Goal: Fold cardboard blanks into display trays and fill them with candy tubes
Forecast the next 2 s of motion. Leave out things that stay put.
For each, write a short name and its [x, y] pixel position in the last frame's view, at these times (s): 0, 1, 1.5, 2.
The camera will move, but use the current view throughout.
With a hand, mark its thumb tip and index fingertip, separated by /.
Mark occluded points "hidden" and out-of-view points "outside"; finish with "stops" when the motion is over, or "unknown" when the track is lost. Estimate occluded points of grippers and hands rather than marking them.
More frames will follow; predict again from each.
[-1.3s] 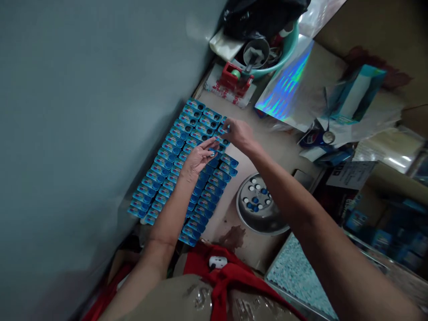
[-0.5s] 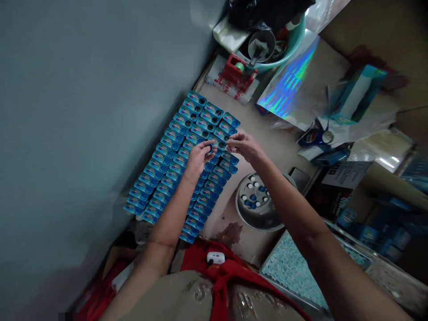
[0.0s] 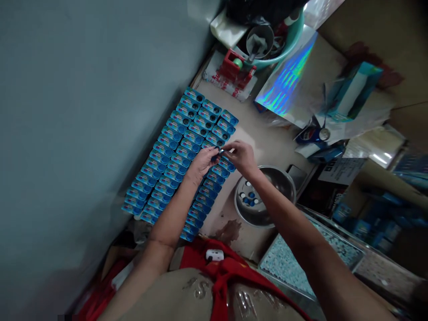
left hand: [223, 151]/[220, 150] [214, 143]/[212, 142] [219, 151]/[219, 146] [219, 166]/[225, 156]
right hand: [221, 153]/[223, 151] [226, 137]/[229, 130] [224, 143]/[222, 143] [218, 128]/[227, 131]

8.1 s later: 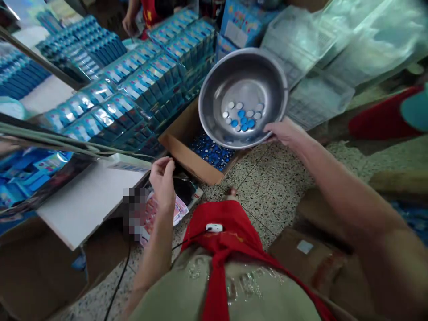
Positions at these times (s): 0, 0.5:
metal bowl with red outside: [243, 98] [208, 129]
left hand: [174, 160]/[170, 157] [200, 145]/[182, 142]
right hand: [258, 126]/[254, 120] [226, 117]/[212, 110]

